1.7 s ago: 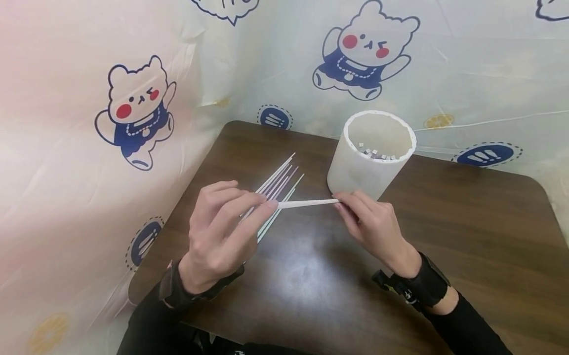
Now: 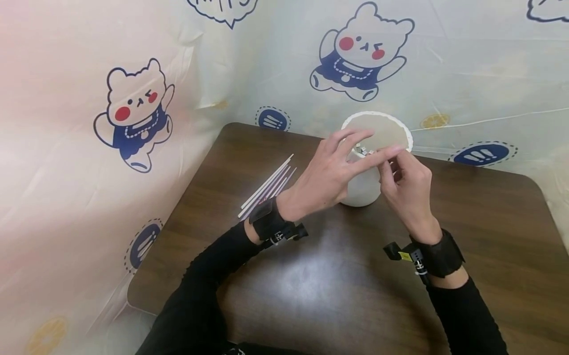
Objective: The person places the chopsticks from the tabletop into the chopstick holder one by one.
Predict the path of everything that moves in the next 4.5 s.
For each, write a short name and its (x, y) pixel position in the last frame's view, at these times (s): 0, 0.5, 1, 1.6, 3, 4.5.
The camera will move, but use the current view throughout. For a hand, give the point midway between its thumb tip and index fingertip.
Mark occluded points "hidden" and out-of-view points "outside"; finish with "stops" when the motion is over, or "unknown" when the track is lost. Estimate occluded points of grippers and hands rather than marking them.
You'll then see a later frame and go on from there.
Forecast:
white chopstick: (267, 181) (267, 181) (267, 181) (267, 181) (262, 174) (307, 224)
left hand: (369, 159) (354, 163) (326, 158) (247, 193) (231, 192) (296, 245)
right hand: (380, 154) (373, 156) (368, 163) (331, 196) (320, 213) (322, 212)

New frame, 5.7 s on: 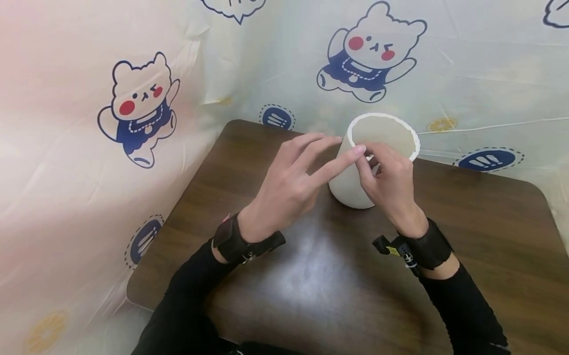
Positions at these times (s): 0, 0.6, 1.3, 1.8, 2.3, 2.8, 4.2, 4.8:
white chopstick: (269, 188) (269, 188) (269, 188) (269, 188) (270, 187) (265, 183) (284, 182) (300, 229)
left hand: (342, 159) (345, 164) (297, 146) (246, 193) (240, 214) (229, 206) (244, 184) (263, 248)
right hand: (356, 149) (359, 150) (356, 162) (329, 194) (313, 219) (319, 219) (331, 193) (323, 216)

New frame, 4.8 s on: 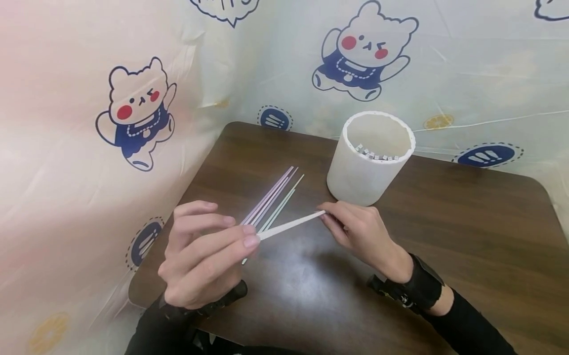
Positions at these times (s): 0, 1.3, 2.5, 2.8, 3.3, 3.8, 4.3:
left hand: (251, 245) (360, 153) unknown
right hand: (317, 214) (380, 150) (382, 157) (382, 157) (379, 154) (380, 154) (346, 186)

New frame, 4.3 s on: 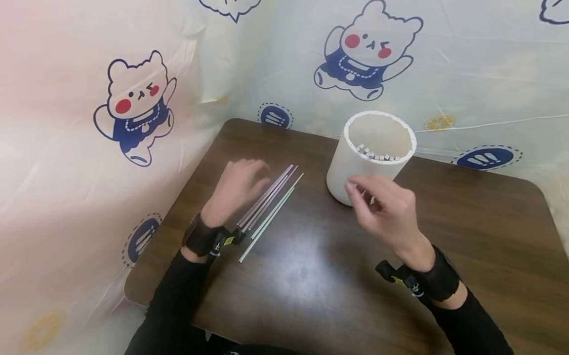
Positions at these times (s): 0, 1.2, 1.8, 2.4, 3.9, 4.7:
purple chopstick: (266, 193) (264, 191) (262, 188) (257, 178) (284, 227) (308, 223)
left hand: (266, 177) (238, 219) (227, 215) (215, 198) (260, 239) (295, 241)
right hand: (349, 187) (302, 241) (305, 238) (318, 224) (309, 230) (319, 218)

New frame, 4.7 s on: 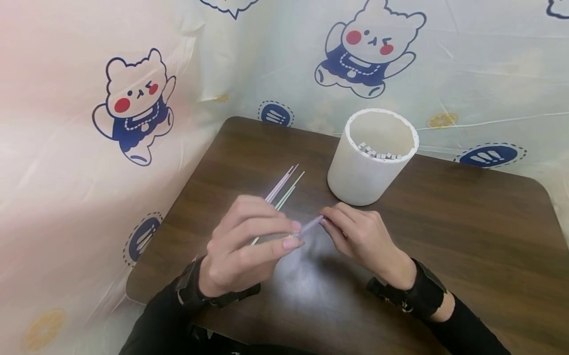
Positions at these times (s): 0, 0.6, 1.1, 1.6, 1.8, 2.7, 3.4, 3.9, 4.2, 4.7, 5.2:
purple chopstick: (308, 227) (360, 149) (387, 94) (384, 99) (377, 105) hidden hidden hidden hidden hidden hidden
pink chopstick: (273, 190) (273, 190) (273, 190) (273, 190) (273, 190) (273, 190) (273, 190) (273, 190) (273, 190) (263, 196) (259, 191)
left hand: (295, 242) (352, 138) (386, 63) (378, 72) (373, 88) (343, 142) (327, 141) (269, 178) (246, 211) (238, 230) (232, 228)
right hand: (319, 218) (348, 168) (360, 128) (360, 130) (359, 132) (357, 141) (351, 155) (317, 206) (306, 225) (300, 242) (300, 244)

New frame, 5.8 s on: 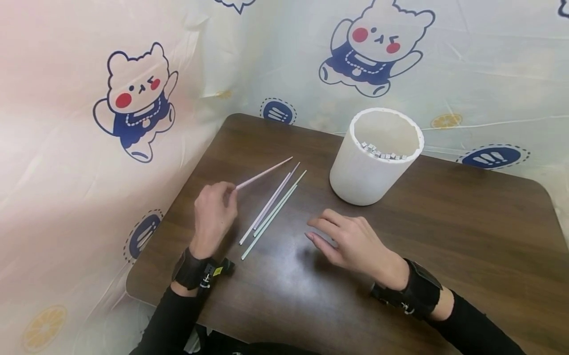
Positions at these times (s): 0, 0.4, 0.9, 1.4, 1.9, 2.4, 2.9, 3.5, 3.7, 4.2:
pink chopstick: (261, 175) (259, 170) (293, 191) (312, 209) (356, 153) (371, 121) (367, 122) hidden hidden hidden
left hand: (232, 190) (238, 172) (264, 199) (299, 214) (348, 160) (379, 94) (376, 102) (359, 134) (352, 138) (324, 135)
right hand: (307, 233) (317, 212) (320, 193) (321, 207) (352, 148) (363, 130) (357, 134) (358, 135) (356, 139) (356, 143)

